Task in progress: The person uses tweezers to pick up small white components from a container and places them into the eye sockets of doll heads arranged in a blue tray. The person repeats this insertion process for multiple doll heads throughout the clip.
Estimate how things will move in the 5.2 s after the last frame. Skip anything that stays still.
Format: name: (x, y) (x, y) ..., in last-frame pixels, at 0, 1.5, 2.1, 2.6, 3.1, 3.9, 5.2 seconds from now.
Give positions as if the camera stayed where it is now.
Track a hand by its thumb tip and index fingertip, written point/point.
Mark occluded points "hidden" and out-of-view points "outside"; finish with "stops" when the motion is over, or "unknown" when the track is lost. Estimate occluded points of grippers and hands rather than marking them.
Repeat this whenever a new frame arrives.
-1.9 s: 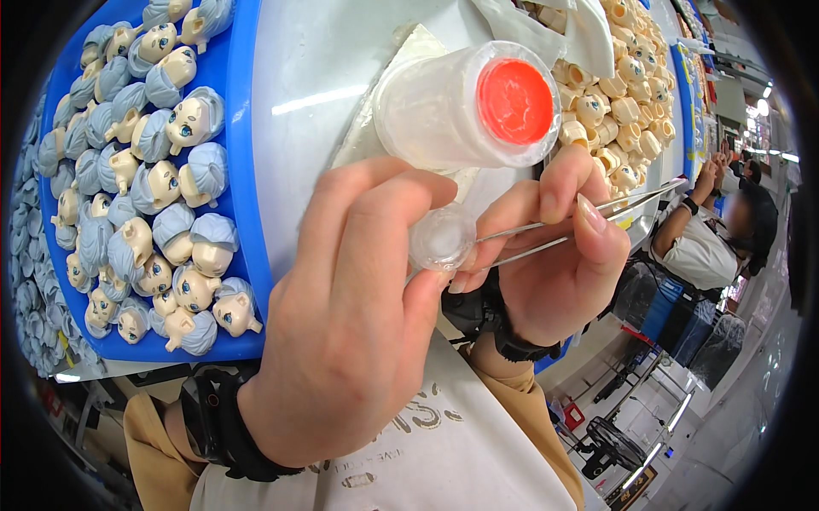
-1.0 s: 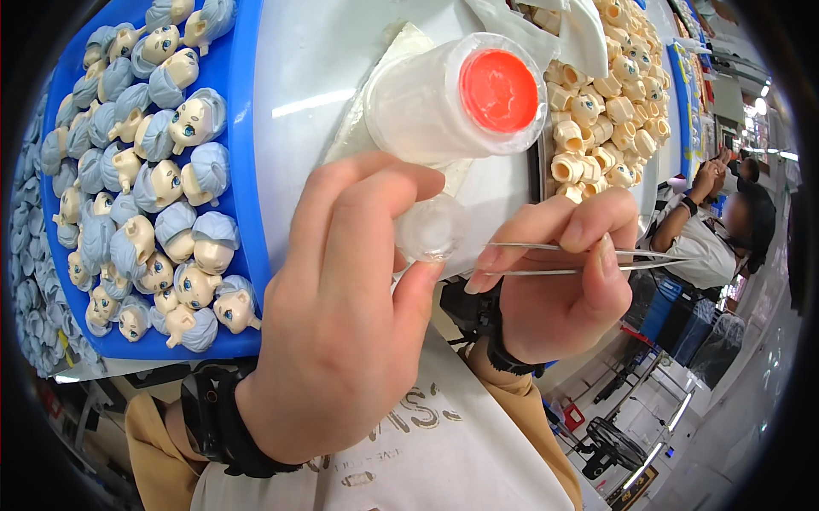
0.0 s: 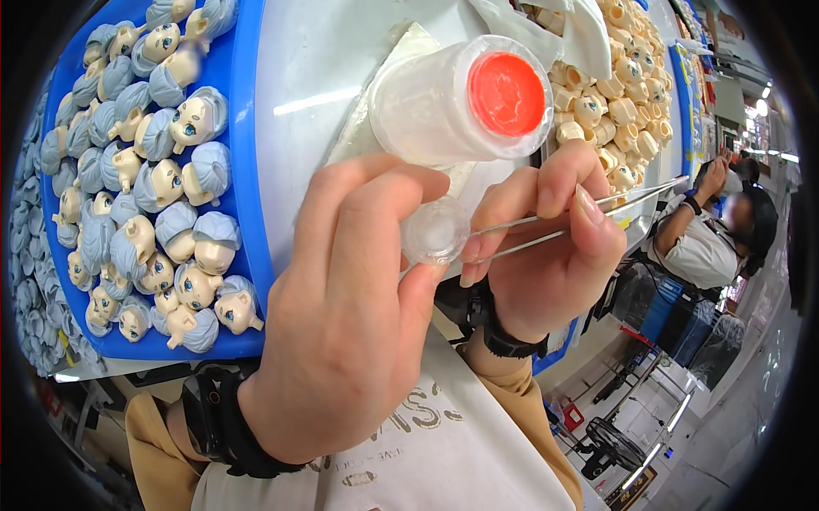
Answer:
metal tweezers: (576, 220) (571, 197) (570, 206) (576, 207) (577, 209) (573, 204) (553, 185)
right hand: (589, 195)/(546, 196) (586, 173)/(544, 190) (592, 186)/(548, 200) (592, 189)/(549, 192) (592, 185)/(556, 195) (584, 189)/(546, 197) (557, 164)/(523, 161)

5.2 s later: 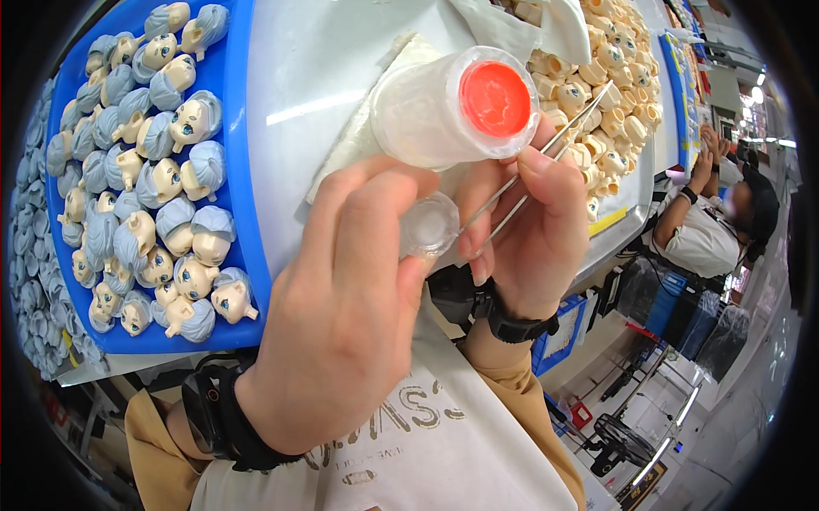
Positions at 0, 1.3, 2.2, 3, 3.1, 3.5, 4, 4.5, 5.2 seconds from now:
metal tweezers: (535, 170) (590, 231) (543, 179) (548, 191) (548, 191) (546, 186) (553, 188) (554, 191) (569, 222)
right hand: (538, 149)/(504, 148) (583, 194)/(539, 208) (538, 160)/(513, 180) (546, 173)/(515, 189) (546, 173)/(515, 189) (538, 169)/(509, 187) (548, 160)/(515, 189) (554, 166)/(514, 195) (574, 206)/(525, 211)

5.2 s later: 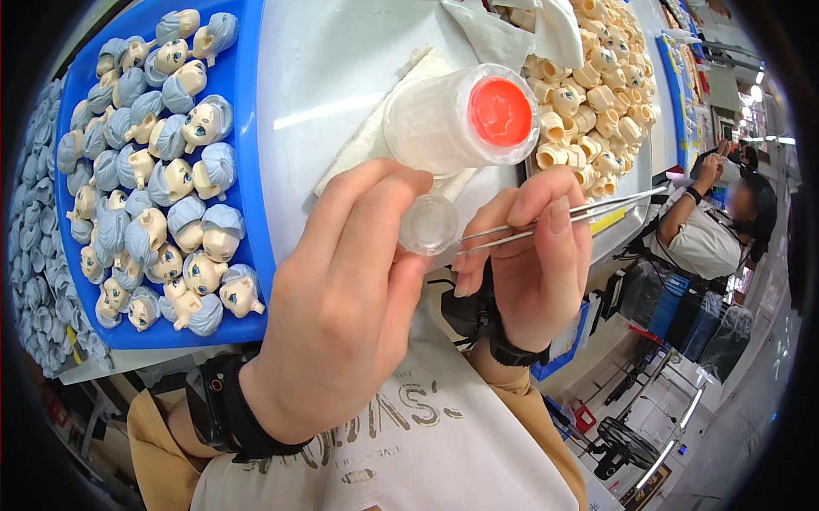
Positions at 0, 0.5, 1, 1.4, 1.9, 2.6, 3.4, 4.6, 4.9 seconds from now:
metal tweezers: (561, 218) (541, 206) (540, 203) (542, 215) (554, 290) (550, 230) (555, 216) (556, 245) (556, 236)
right hand: (564, 202)/(519, 210) (541, 200)/(506, 205) (538, 198)/(505, 204) (552, 214)/(508, 212) (546, 310)/(501, 257) (586, 221)/(539, 217) (576, 199)/(521, 208) (582, 248)/(526, 228) (580, 240)/(523, 224)

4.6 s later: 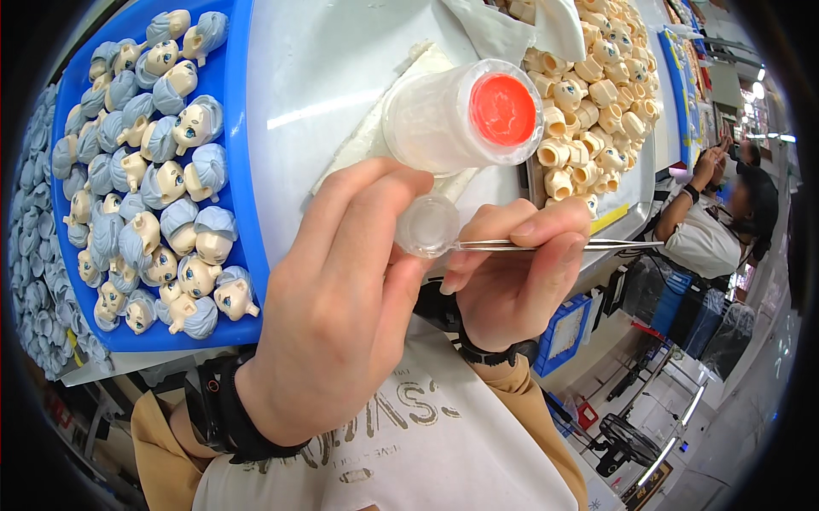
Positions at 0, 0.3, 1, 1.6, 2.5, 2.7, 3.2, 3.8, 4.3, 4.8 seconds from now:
metal tweezers: (558, 245) (557, 235) (558, 245) (562, 246) (561, 320) (560, 355) (576, 318) (570, 289) (562, 288) (562, 312)
left hand: (390, 254)/(417, 182) (389, 252)/(416, 180) (391, 253)/(417, 185) (388, 253)/(415, 182) (379, 249)/(418, 183) (379, 244)/(416, 182) (386, 256)/(418, 178) (390, 262)/(414, 182) (378, 261)/(401, 179) (377, 254)/(399, 177)
right hand: (585, 248)/(527, 227) (583, 240)/(524, 223) (587, 257)/(524, 232) (581, 267)/(517, 241) (559, 355)/(499, 288) (566, 391)/(520, 315) (581, 347)/(550, 272) (565, 290)/(536, 253) (543, 278)/(518, 258) (532, 278)/(518, 268)

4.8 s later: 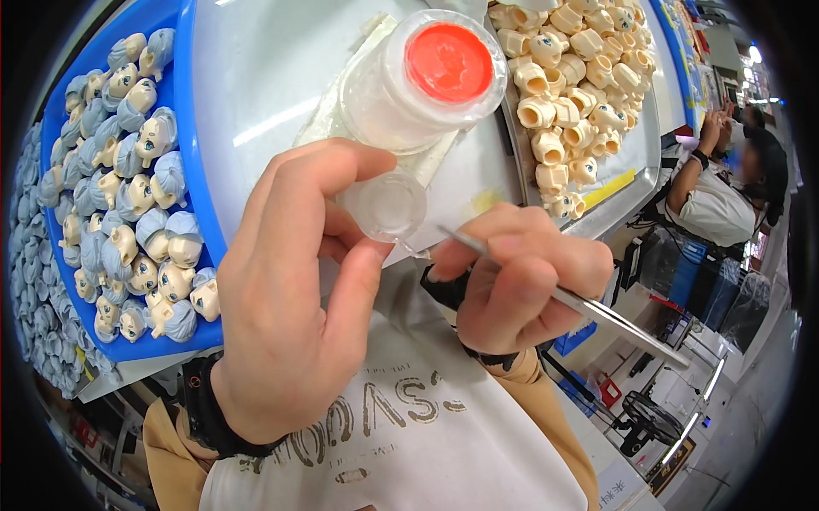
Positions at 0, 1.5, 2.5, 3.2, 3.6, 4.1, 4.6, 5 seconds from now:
metal tweezers: (561, 295) (567, 262) (569, 251) (573, 255) (572, 251) (572, 249) (569, 241) (568, 237)
right hand: (521, 256)/(505, 247) (548, 251)/(516, 224) (548, 234)/(522, 205) (558, 235)/(494, 225) (560, 234)/(523, 207) (557, 229)/(522, 209) (553, 216)/(511, 206) (553, 213)/(493, 209)

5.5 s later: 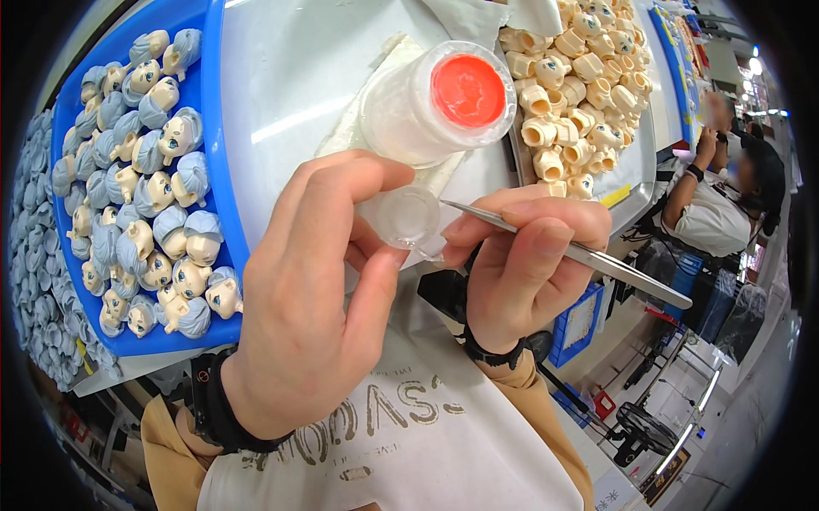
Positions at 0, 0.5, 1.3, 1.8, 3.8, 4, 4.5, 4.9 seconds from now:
metal tweezers: (567, 249) (567, 245) (563, 241) (563, 239) (548, 237) (550, 237) (554, 245) (555, 269)
right hand: (551, 230)/(525, 204) (546, 225)/(532, 199) (549, 220)/(526, 202) (546, 217)/(528, 196) (504, 207)/(537, 204) (511, 207)/(541, 204) (514, 215)/(545, 212) (515, 266)/(549, 240)

